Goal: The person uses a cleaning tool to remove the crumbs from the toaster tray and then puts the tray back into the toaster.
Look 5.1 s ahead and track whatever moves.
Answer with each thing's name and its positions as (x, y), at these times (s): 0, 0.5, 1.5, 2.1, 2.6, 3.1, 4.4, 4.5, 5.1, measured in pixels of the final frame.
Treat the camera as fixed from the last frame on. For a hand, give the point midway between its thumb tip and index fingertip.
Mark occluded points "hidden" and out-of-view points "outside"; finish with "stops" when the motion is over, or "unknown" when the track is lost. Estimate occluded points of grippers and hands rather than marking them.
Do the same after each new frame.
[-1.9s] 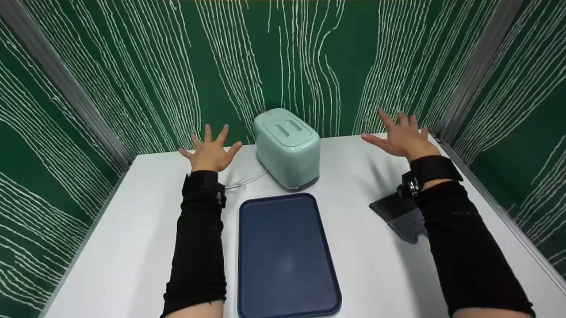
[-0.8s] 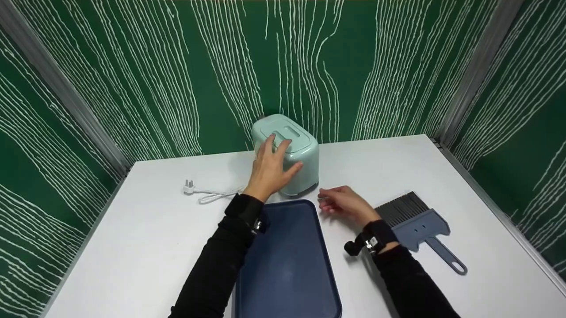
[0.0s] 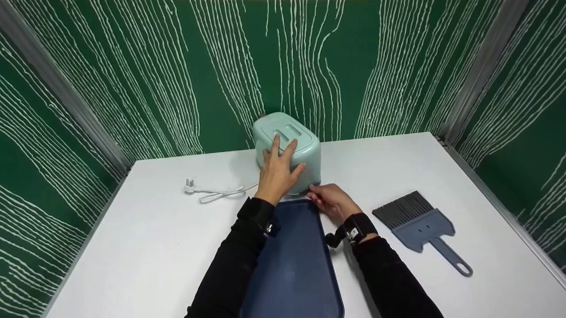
right hand: (321, 188) (321, 188) (321, 190) (323, 191) (328, 195) (327, 195) (331, 198) stops

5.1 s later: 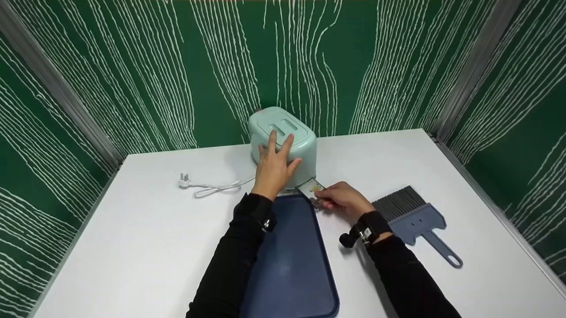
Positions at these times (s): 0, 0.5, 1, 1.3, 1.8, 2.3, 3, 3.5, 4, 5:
metal toaster crumb tray: (310, 190) (312, 192) (314, 193) (314, 194) (317, 196) (318, 197) (322, 199) (326, 201) (332, 203) (340, 191)
right hand: (328, 195) (331, 197) (334, 199) (336, 200) (338, 203) (340, 206) (346, 211) (351, 214) (356, 216) (366, 206)

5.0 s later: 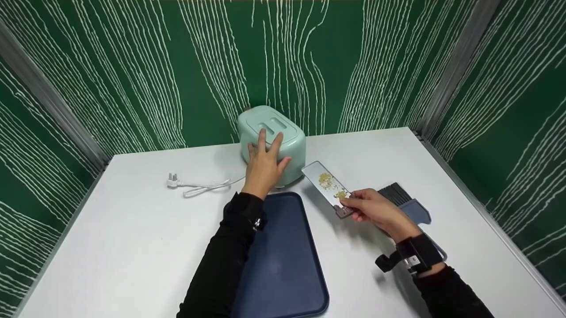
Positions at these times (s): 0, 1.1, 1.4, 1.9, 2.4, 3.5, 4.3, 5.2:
metal toaster crumb tray: (329, 188) (334, 177) (332, 177) (326, 176) (315, 177) (302, 179) (297, 183) (294, 192)
left hand: (297, 143) (298, 149) (301, 155) (313, 173) (325, 182) (321, 186) (314, 191) (307, 200)
right hand: (354, 202) (356, 192) (352, 191) (347, 190) (336, 192) (318, 197) (314, 196) (327, 201)

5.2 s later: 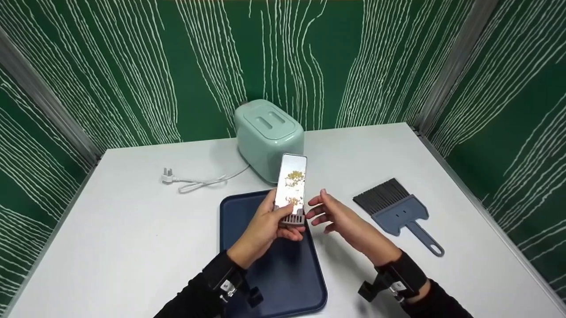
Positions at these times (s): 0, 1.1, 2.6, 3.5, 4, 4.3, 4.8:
metal toaster crumb tray: (292, 188) (274, 205) (265, 216) (267, 219) (265, 224) stops
blue hand brush with black bristles: (397, 211) (397, 211) (388, 210) (392, 207) (381, 196) (370, 194) (359, 189)
left hand: (305, 196) (282, 214) (272, 224) (274, 226) (267, 227) (266, 226) (262, 225)
right hand: (326, 197) (394, 208) (431, 229) (428, 223) (421, 216) (410, 212) (406, 215)

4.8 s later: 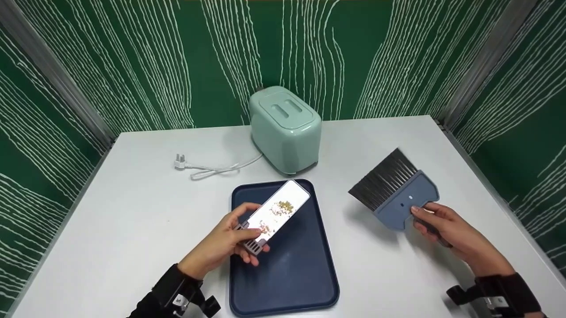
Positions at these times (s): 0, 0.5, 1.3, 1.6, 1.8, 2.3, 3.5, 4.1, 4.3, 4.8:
metal toaster crumb tray: (274, 216) (272, 218) (260, 224) (246, 229) (238, 234) (236, 234) (248, 225) (253, 223) stops
blue hand brush with black bristles: (401, 195) (394, 197) (334, 198) (295, 202) (285, 205) (281, 207) (291, 210) (306, 206) (310, 206) (317, 202)
left hand: (275, 218) (272, 220) (263, 222) (263, 222) (263, 224) (260, 221) (255, 220) stops
right hand: (429, 215) (421, 215) (359, 214) (325, 214) (316, 216) (315, 216) (323, 219) (339, 216) (343, 216) (350, 212)

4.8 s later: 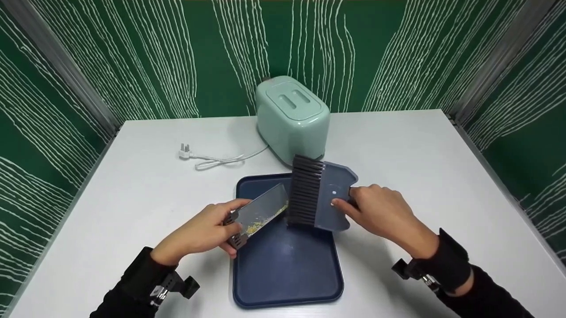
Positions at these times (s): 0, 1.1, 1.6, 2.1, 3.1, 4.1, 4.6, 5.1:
metal toaster crumb tray: (258, 215) (251, 224) (256, 220) (259, 218) (261, 217) (249, 227) (258, 222) (260, 220)
blue hand brush with black bristles: (324, 195) (297, 208) (304, 204) (311, 200) (325, 190) (297, 211) (303, 207) (310, 203)
right hand: (357, 207) (333, 222) (338, 218) (346, 212) (358, 205) (336, 227) (345, 221) (351, 213)

